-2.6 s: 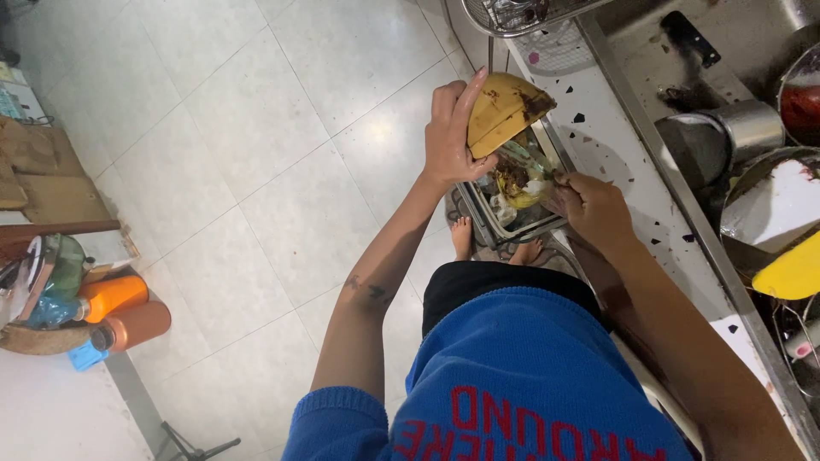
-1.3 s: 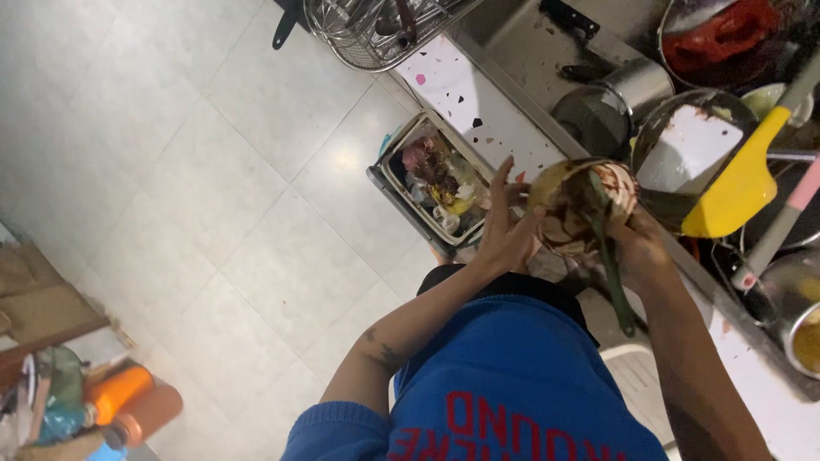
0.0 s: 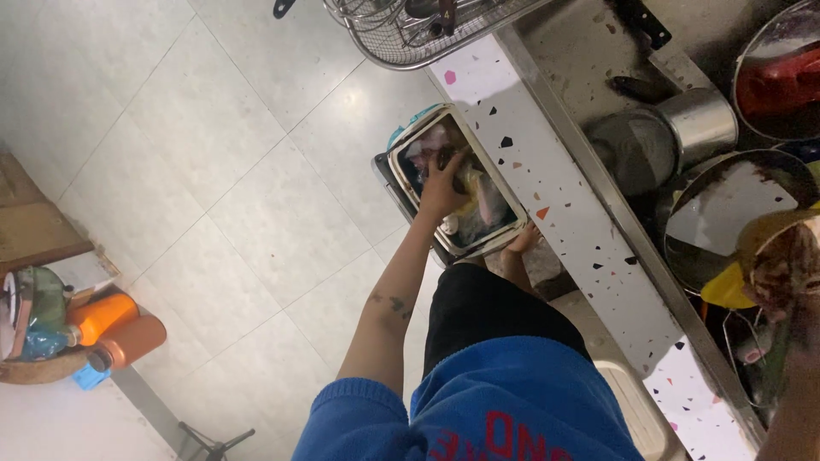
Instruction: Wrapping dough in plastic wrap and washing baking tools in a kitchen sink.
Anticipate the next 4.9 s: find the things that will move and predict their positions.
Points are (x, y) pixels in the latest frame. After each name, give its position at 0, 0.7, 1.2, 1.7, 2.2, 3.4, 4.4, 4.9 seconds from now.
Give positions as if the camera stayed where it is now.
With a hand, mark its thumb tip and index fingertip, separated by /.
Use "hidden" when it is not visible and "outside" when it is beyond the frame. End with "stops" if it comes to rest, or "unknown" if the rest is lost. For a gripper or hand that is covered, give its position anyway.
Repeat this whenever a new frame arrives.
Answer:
yellow bowl with cream interior: hidden (793, 219) (721, 208) (705, 203) stops
dark green spoon: hidden (787, 290) (719, 267) stops
grey trash bin lid: (400, 199) (400, 199) (411, 215) (422, 197) (474, 211) stops
steel pot with yellow batter: (797, 407) (797, 407) (797, 407) (797, 407) (797, 407) (819, 420) outside outside
left hand: (465, 200)/(460, 155) (375, 205)/(371, 209) (420, 211)/(393, 210) (457, 198)/(434, 188) (468, 178)/(452, 160) outside outside outside

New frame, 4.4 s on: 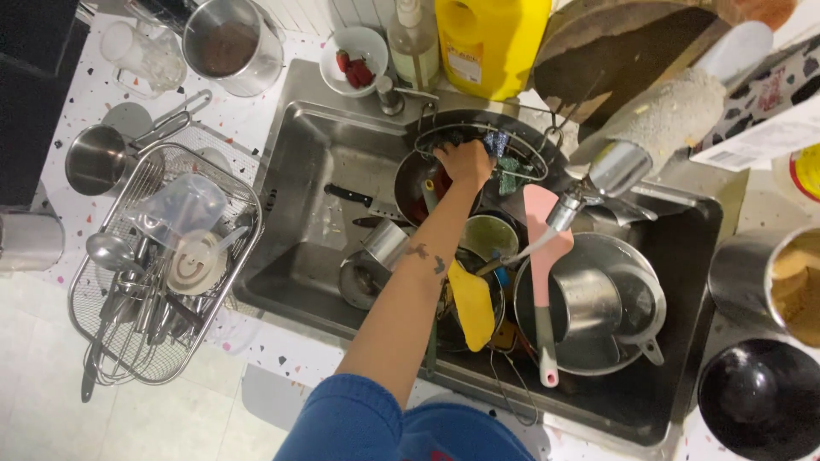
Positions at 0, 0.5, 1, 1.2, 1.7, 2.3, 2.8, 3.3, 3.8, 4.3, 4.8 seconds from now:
yellow bowl with cream interior: (421, 283) (421, 283) (421, 283) (421, 283) (421, 283) (421, 283) (421, 283) (421, 283) (428, 289) (415, 256) (510, 252)
blue speckled scrubbing sponge: (495, 145) (511, 216) hidden hidden hidden (477, 15) (460, 70) (447, 115) (492, 338) (558, 391) outside
left hand: (492, 161)/(474, 161) (527, 247)/(532, 235) (515, 263)/(516, 239) (548, 253)/(555, 238) (563, 201)/(542, 203) outside unknown

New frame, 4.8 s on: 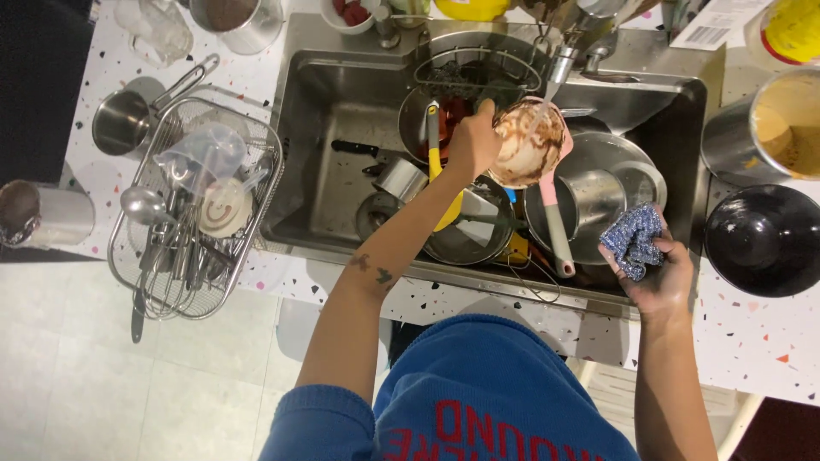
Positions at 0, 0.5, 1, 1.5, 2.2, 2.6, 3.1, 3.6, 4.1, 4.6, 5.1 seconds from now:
yellow bowl with cream interior: (525, 143) (561, 159) (568, 153) (563, 145) (541, 136) (534, 128) (572, 176) (577, 175) (601, 164) (558, 208) (548, 214)
blue speckled scrubbing sponge: (633, 239) (622, 222) (631, 150) (618, 136) (595, 166) (583, 191) (572, 207) (578, 183) (582, 209) (575, 179) (553, 186)
left hand: (495, 132)/(489, 112) (535, 165)/(536, 161) (529, 142)/(525, 167) (556, 109)/(561, 97) (525, 140)/(511, 105) (529, 165)/(544, 115) (582, 169)/(562, 141) (584, 168)/(567, 141) (587, 168)/(568, 137) (570, 199)/(571, 173) (532, 203)/(544, 174)
right hand: (655, 240)/(648, 207) (658, 211)/(645, 193) (594, 159)/(661, 132) (586, 156)/(648, 113) (596, 157)/(621, 143) (602, 191)/(590, 178) (547, 224)/(555, 187) (572, 222)/(557, 187) (578, 197)/(600, 197) (573, 187)/(584, 173) (569, 194)/(573, 178)

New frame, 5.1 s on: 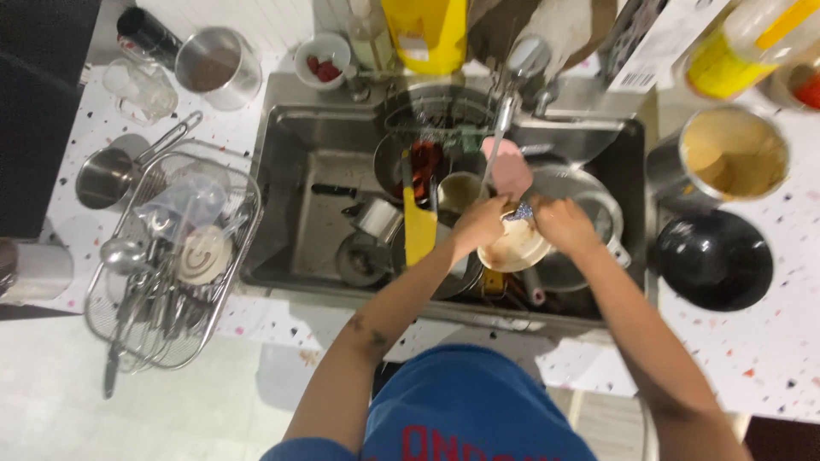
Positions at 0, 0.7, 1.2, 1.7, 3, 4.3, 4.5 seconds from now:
yellow bowl with cream interior: (512, 239) (518, 223) (513, 217) (497, 169) (530, 184) (536, 197) (517, 196)
blue speckled scrubbing sponge: (519, 213) (533, 201) (515, 194) (609, 202) (534, 209) (530, 173) (498, 218)
left hand: (500, 230)/(510, 202) (493, 220)/(503, 181) (508, 215)/(500, 170) (500, 152)/(494, 130) (542, 197)/(529, 162) (503, 174)/(511, 167) (503, 178)/(502, 163)
right hand: (534, 219)/(536, 204) (544, 208)/(544, 198) (533, 187)/(535, 177) (605, 185)/(597, 187) (529, 225)/(531, 209) (493, 223)/(498, 186) (497, 245)/(493, 208)

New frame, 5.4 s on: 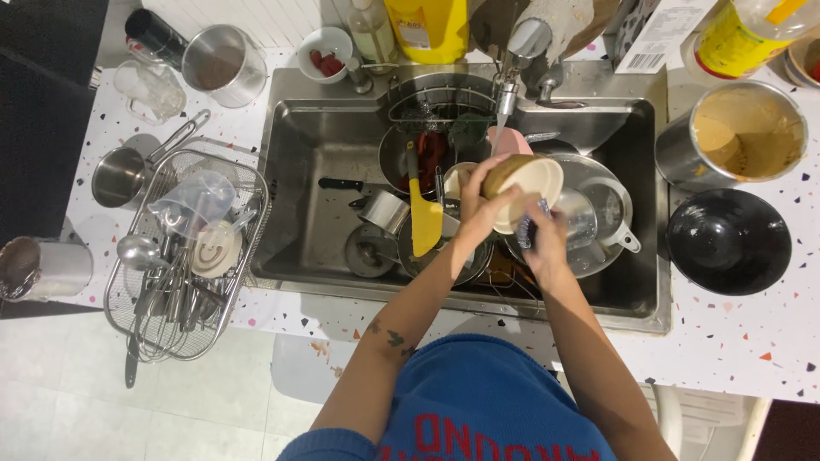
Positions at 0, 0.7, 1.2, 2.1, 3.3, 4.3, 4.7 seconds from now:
yellow bowl with cream interior: (523, 190) (509, 209) (513, 193) (522, 163) (516, 153) (500, 177) (486, 151)
blue speckled scrubbing sponge: (532, 222) (532, 195) (542, 175) (544, 168) (536, 197) (447, 107) (447, 107)
left hand: (514, 189)/(504, 160) (507, 209)/(510, 177) (488, 196)/(489, 160) (497, 161)/(494, 146) (489, 136)/(489, 117) (478, 155)/(480, 149) (535, 161)/(537, 130)
right hand: (532, 205)/(539, 200) (532, 184)/(521, 167) (530, 171)/(524, 154) (546, 144)/(554, 136) (538, 167)/(543, 164) (506, 157)/(513, 150) (500, 161)/(485, 157)

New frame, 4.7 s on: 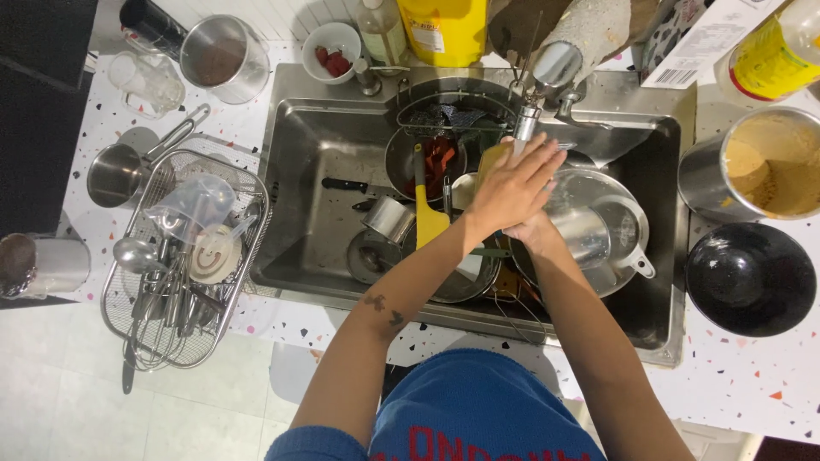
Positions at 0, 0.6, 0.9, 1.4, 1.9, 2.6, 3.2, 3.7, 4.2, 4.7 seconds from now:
yellow bowl with cream interior: (500, 166) (503, 178) (504, 186) (505, 169) (498, 177) (501, 180) (515, 176) (510, 183) (463, 185) (348, 229)
left hand: (551, 182)/(556, 149) (515, 132)/(523, 140) (498, 140)/(501, 147) (488, 158)/(482, 146) (495, 157)/(493, 137) (533, 184)/(537, 150) (491, 147)/(498, 174) (515, 160)/(494, 146) (483, 201)/(495, 180) (345, 233)/(316, 216)
right hand: (514, 177)/(498, 171) (507, 192)/(497, 201) (512, 184)/(494, 184) (504, 179)/(534, 146) (504, 221)/(492, 197) (526, 164)/(514, 151) (491, 192)/(504, 191) (567, 159)/(564, 165) (587, 127)/(584, 129) (605, 94)/(600, 100)

